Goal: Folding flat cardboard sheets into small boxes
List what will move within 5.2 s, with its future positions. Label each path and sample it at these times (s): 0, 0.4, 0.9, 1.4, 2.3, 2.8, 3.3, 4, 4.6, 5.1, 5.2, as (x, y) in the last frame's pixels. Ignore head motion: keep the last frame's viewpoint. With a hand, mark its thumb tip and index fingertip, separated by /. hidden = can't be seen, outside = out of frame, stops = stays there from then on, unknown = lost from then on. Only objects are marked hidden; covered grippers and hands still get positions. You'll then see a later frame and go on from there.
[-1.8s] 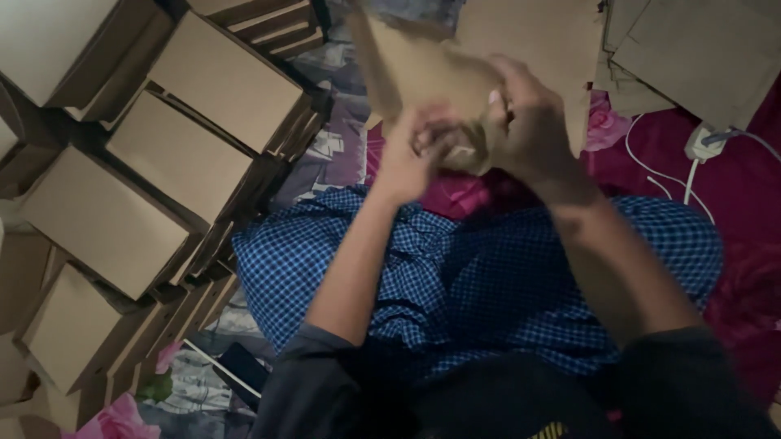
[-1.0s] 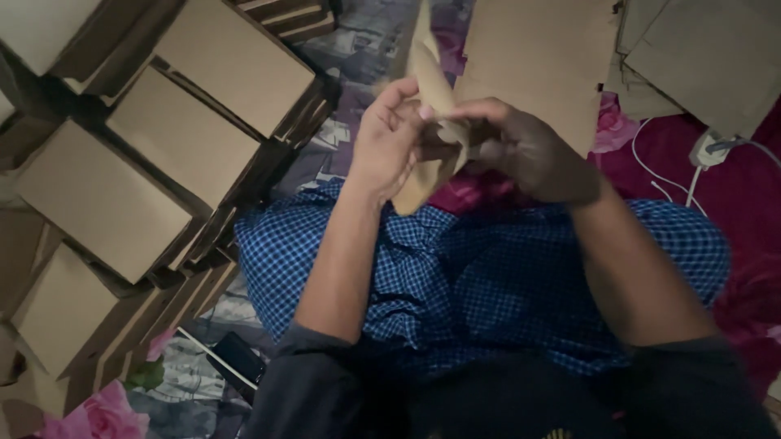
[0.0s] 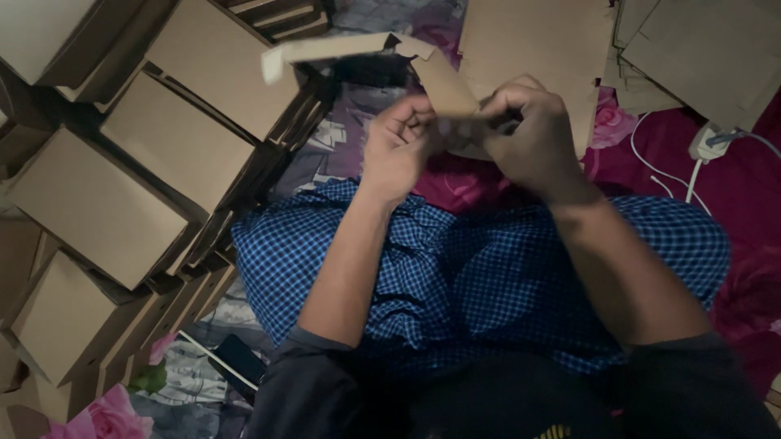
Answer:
brown cardboard box blank: (421, 73) (425, 85) (430, 99) (433, 118) (427, 117) (425, 115) (423, 119) (465, 83) (450, 67) (450, 66) (437, 64)
left hand: (447, 128)/(449, 109) (451, 137)/(446, 128) (429, 113)/(436, 117) (431, 124)/(437, 132) (434, 120)/(431, 114) (425, 121)/(426, 113) (444, 122)/(434, 109) (456, 159)/(454, 159) (423, 132)/(417, 140) (427, 143)/(425, 145) (408, 138)/(415, 129)
right hand: (465, 127)/(480, 124) (459, 146)/(496, 111) (451, 159)/(459, 113) (451, 118)/(446, 106) (453, 133)/(443, 129) (452, 124)/(440, 125) (446, 128)/(449, 97) (607, 32)/(506, 41) (626, 31)/(526, 32) (523, 91)/(517, 76) (518, 99)/(519, 82)

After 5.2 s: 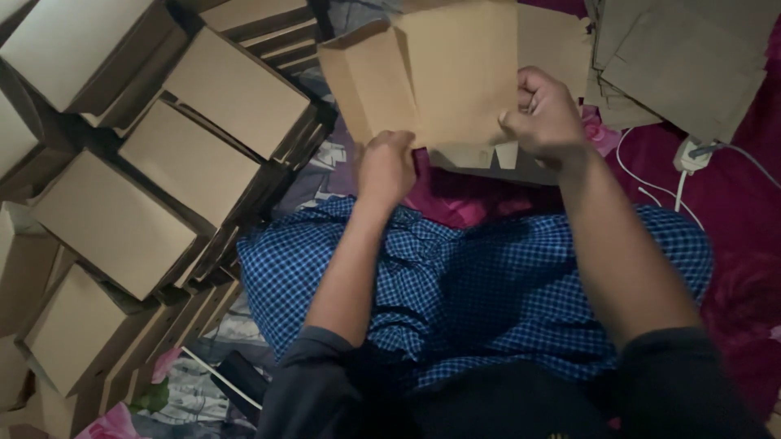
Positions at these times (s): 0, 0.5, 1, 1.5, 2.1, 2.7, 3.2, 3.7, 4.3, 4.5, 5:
brown cardboard box blank: (427, 85) (411, 121) (436, 126) (436, 136) (418, 94) (420, 109) (396, 120) (428, 122) (425, 96) (405, 104) (427, 134)
left hand: (403, 154)/(410, 146) (345, 98)/(357, 97) (427, 130)/(417, 117) (424, 127)/(429, 128) (437, 135)/(432, 136) (440, 143)/(439, 144) (436, 163)/(458, 140) (474, 199)/(483, 192) (359, 98)/(365, 94) (344, 92)/(346, 96) (442, 125)/(441, 135)
right hand: (503, 115)/(502, 99) (497, 145)/(477, 142) (467, 175)/(461, 151) (451, 152)/(443, 108) (458, 120)/(464, 130) (448, 134)/(468, 126) (437, 161)/(453, 91) (497, 100)/(507, 66) (466, 131)/(489, 83) (432, 158)/(456, 121) (433, 143)/(438, 125)

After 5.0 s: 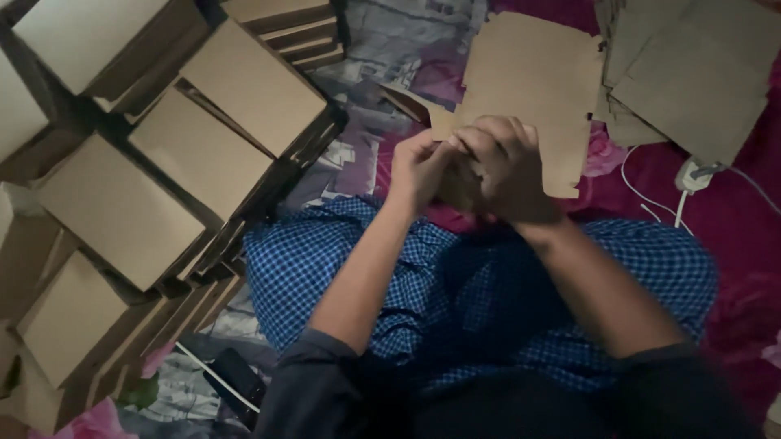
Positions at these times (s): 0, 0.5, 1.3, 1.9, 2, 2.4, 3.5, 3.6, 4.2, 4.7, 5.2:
brown cardboard box blank: (445, 140) (448, 146) (407, 129) (413, 135) (412, 135) (434, 145) (440, 100) (426, 101) (404, 84) (414, 93) (410, 96)
left hand: (459, 133)/(457, 143) (438, 126)/(441, 123) (467, 138)/(465, 138) (442, 146)/(443, 137) (442, 144)/(443, 138) (447, 145)/(445, 132) (469, 181)/(483, 156) (461, 150)/(458, 123) (449, 136)/(441, 111) (462, 147)/(450, 108) (461, 148)/(451, 108)
right hand: (452, 150)/(459, 132) (475, 144)/(472, 135) (473, 135)/(483, 133) (467, 148)/(476, 139) (467, 151)/(476, 139) (468, 139)/(472, 133) (515, 112)/(514, 91) (489, 128)/(490, 102) (455, 159)/(460, 148) (477, 151)/(482, 154) (480, 151)/(483, 150)

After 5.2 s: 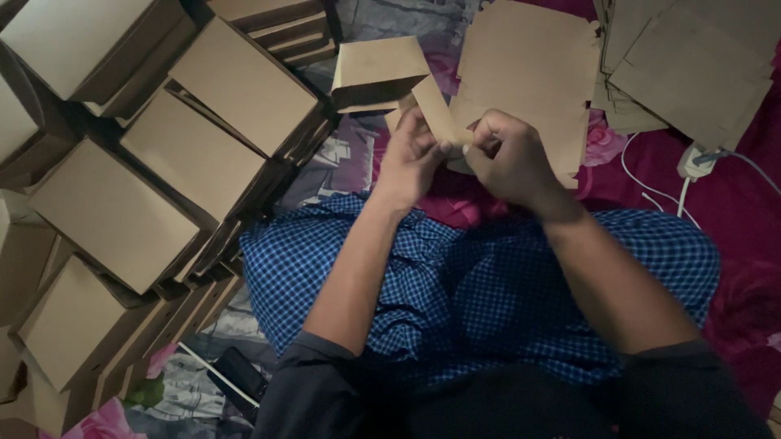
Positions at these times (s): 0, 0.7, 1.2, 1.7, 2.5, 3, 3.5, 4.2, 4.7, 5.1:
brown cardboard box blank: (400, 91) (404, 103) (449, 54) (436, 101) (442, 135) (439, 108) (438, 134) stops
left hand: (454, 143)/(442, 102) (455, 135)/(471, 129) (385, 128)/(362, 86) (382, 122)/(372, 103) (391, 139)/(393, 128) (390, 133)/(389, 115) (393, 140)/(395, 130) (389, 144)/(388, 134) (388, 139)/(385, 127) (384, 134)/(380, 125)
right hand: (472, 145)/(476, 144) (453, 167)/(455, 108) (502, 95)/(516, 74) (496, 113)/(493, 100) (496, 131)/(492, 115) (499, 121)/(497, 104) (492, 130)/(488, 118) (486, 130)/(483, 119) (485, 127)/(481, 103) (475, 132)/(481, 106)

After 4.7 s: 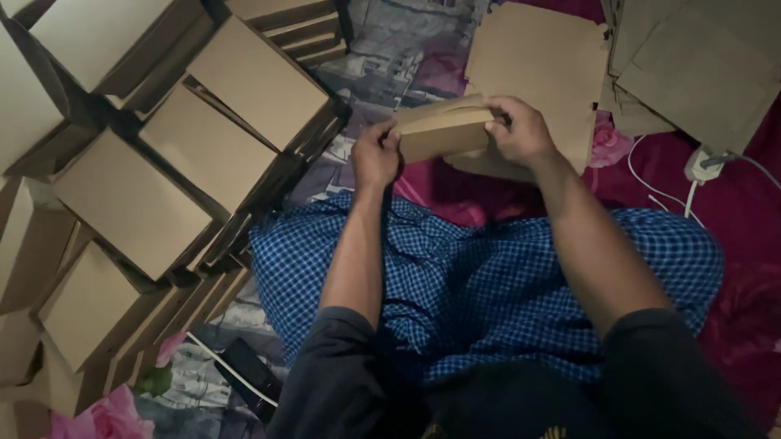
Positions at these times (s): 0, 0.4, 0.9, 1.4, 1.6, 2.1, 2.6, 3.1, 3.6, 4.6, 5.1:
brown cardboard box blank: (442, 128) (441, 127) (457, 106) (457, 109) (460, 110) (477, 123) (464, 134) (451, 126) (285, 83) (184, 140) (184, 140)
left hand: (397, 133)/(393, 122) (392, 129)/(389, 120) (419, 130)/(409, 108) (427, 134)/(417, 112) (432, 137)/(422, 107) (436, 144)/(432, 111) (440, 129)/(431, 109) (416, 129)/(396, 90) (463, 215)/(460, 225) (461, 220)/(458, 215) (464, 213)/(462, 198)
right hand: (492, 122)/(489, 99) (482, 127)/(488, 102) (477, 107)/(480, 93) (483, 108)/(477, 104) (491, 108)/(481, 99) (491, 115)/(512, 102) (502, 108)/(502, 63) (482, 112)/(495, 90) (324, 85)/(356, 49) (385, 95)/(383, 80) (475, 181)/(470, 149)

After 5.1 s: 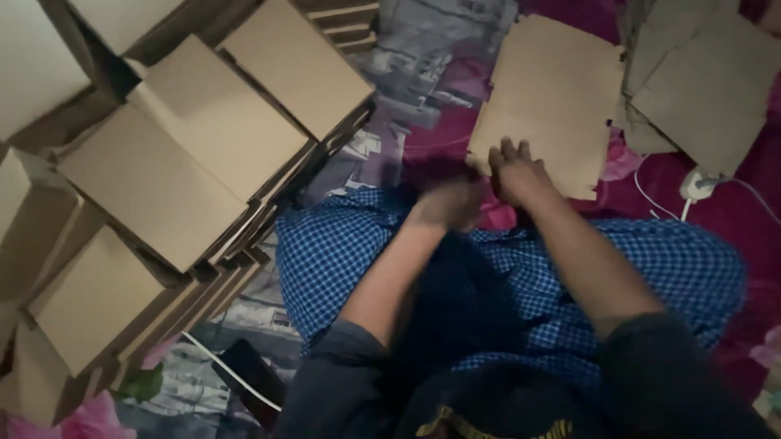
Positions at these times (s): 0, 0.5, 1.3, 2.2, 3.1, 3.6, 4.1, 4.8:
brown cardboard box blank: (549, 104) (553, 93) (505, 133) (495, 166) (478, 122) (485, 88) (494, 94) (481, 95)
left hand: (484, 213)/(480, 199) (477, 209)/(468, 192) (466, 126)/(477, 102) (490, 134)/(501, 102) (507, 115)/(523, 116) (502, 128)/(506, 109) (500, 137)/(494, 116) (493, 148)/(489, 139)
right hand: (495, 182)/(491, 150) (497, 156)/(512, 149) (524, 144)/(530, 142) (536, 128)/(545, 111) (568, 121)/(562, 110) (513, 165)/(534, 132) (512, 164)/(519, 148) (507, 161)/(516, 151)

